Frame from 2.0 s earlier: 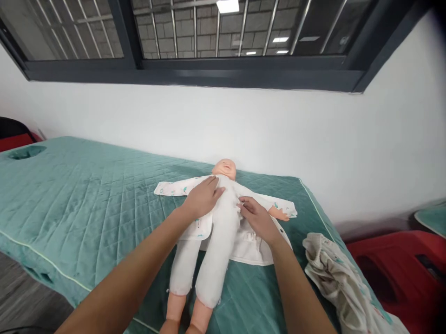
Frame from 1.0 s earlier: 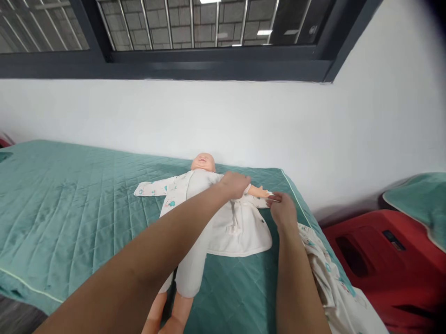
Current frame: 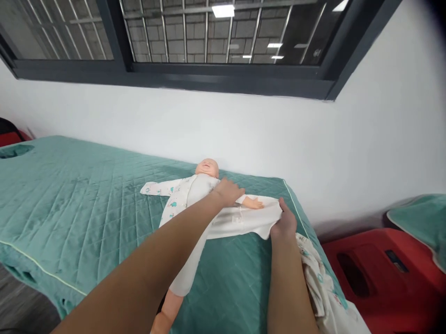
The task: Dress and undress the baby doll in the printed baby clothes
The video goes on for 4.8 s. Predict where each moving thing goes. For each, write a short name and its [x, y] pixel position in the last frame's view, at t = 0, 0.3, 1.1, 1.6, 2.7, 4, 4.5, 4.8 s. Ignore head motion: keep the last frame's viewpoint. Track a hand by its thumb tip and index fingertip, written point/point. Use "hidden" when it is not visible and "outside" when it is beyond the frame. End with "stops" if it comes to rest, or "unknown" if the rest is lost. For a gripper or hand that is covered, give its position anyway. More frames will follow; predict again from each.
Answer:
baby doll: [199, 195] [198, 196] [199, 200] [203, 213] [198, 201] stops
printed baby shirt: [226, 219] [226, 217] [228, 220] [222, 203] [190, 203] [190, 203] [197, 194] [197, 193]
left hand: [240, 204]/[239, 194] [235, 198]/[237, 196] [239, 197]/[238, 196] [221, 185]/[222, 180] [156, 229]/[160, 221] [168, 192]/[175, 194] [181, 177]/[188, 177] [153, 176]/[155, 174]
right hand: [278, 194]/[273, 200] [281, 189]/[275, 198] [276, 180]/[263, 188] [225, 191]/[222, 178] [226, 219]/[228, 209] [237, 214]/[234, 211] [237, 189]/[232, 190] [258, 194]/[259, 191]

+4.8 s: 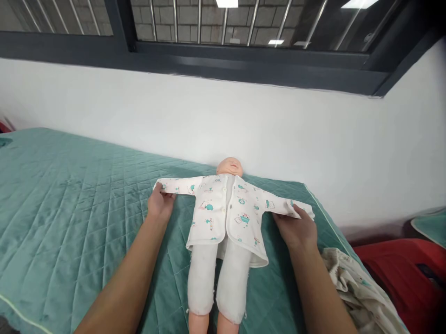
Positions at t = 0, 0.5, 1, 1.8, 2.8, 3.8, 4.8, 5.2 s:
printed baby shirt: [229, 210] [226, 206] [223, 207] [226, 198] stops
printed baby pants: [355, 292] [355, 292] [355, 292] [363, 319] hidden hidden hidden outside
left hand: [162, 182]/[164, 179] [211, 202]/[217, 194] [206, 244]/[207, 230] [158, 253]/[159, 251] unknown
right hand: [290, 206]/[290, 202] [237, 220]/[238, 198] [250, 236]/[250, 238] [347, 290]/[328, 264] unknown

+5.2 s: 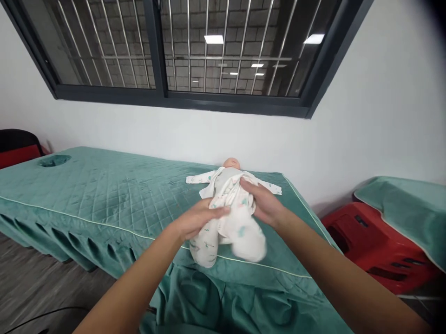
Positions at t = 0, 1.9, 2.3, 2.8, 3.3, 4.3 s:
printed baby pants: [230, 221] [242, 219] [239, 208] [234, 209] [231, 211] [230, 206]
left hand: [230, 208]/[234, 202] [247, 200]/[248, 194] [245, 188]/[245, 185] [232, 182]/[231, 185] [232, 191]/[234, 189] [230, 191]/[230, 189]
right hand: [238, 182]/[229, 182] [261, 199]/[254, 198] [259, 186]/[254, 186] [253, 183]/[249, 186] [242, 195]/[236, 192] [237, 178]/[237, 184]

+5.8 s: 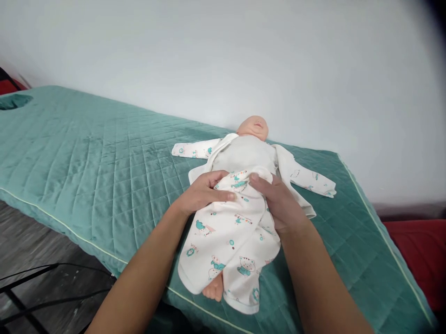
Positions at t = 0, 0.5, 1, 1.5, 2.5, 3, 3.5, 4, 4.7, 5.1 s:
printed baby pants: [231, 234] [240, 254] [243, 275] [240, 287] [233, 276] [234, 274] [231, 266] [225, 262] [227, 250] [231, 239]
left hand: [238, 197]/[234, 187] [235, 200]/[235, 203] [242, 277]/[239, 277] [212, 279]/[226, 258] [194, 278]/[195, 280] [205, 271]/[203, 278] [192, 232]/[195, 229] [195, 210]/[197, 208] [205, 183]/[209, 180] [211, 172]/[215, 169]
right hand: [248, 175]/[231, 172] [242, 205]/[230, 190] [226, 228]/[225, 221] [218, 238]/[226, 232] [222, 242]/[231, 239] [226, 234]/[227, 236] [221, 239]/[228, 228] [223, 232]/[221, 218] [227, 223]/[219, 208] [233, 207]/[230, 202]

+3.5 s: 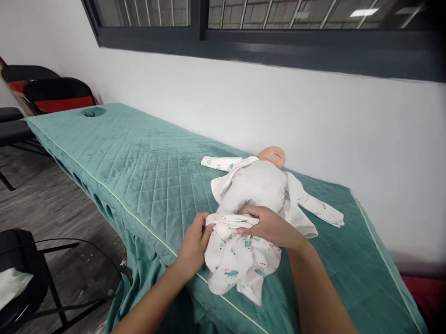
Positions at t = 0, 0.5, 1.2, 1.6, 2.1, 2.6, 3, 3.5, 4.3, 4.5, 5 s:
printed baby pants: [240, 252] [237, 247] [238, 241] [241, 237] [245, 232] [246, 229] [247, 218] [246, 223] [246, 229] stops
left hand: [213, 222]/[214, 222] [219, 205]/[219, 205] [227, 188]/[230, 187] [231, 182]/[234, 181] [234, 184]/[236, 184] [271, 187]/[262, 188] [255, 164]/[250, 170] [250, 173]/[240, 176] [237, 180]/[234, 184] [234, 184]/[235, 184] [238, 176]/[231, 177]
right hand: [236, 228]/[241, 224] [238, 224]/[237, 217] [241, 220]/[236, 209] [246, 210]/[244, 207] [286, 191]/[284, 197] [278, 188]/[275, 191] [274, 193]/[275, 196] [283, 190]/[281, 192] [282, 197]/[283, 204] [282, 201]/[281, 208] [280, 208]/[285, 212]

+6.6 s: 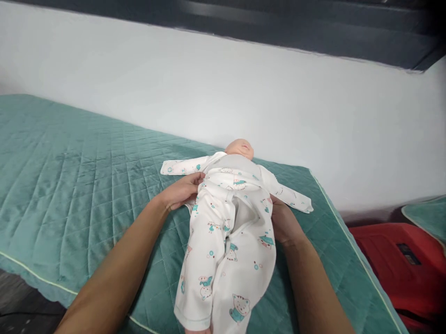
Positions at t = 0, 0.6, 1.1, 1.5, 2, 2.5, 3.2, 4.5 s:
printed baby pants: [229, 243] [227, 242] [227, 244] [226, 243] [225, 245] [224, 232] stops
right hand: [255, 200]/[250, 190] [254, 202]/[252, 195] [256, 196]/[251, 196] [261, 191]/[264, 190] [253, 187]/[253, 185] [252, 172]/[256, 181] [254, 179]/[253, 186] [261, 188]/[255, 177]

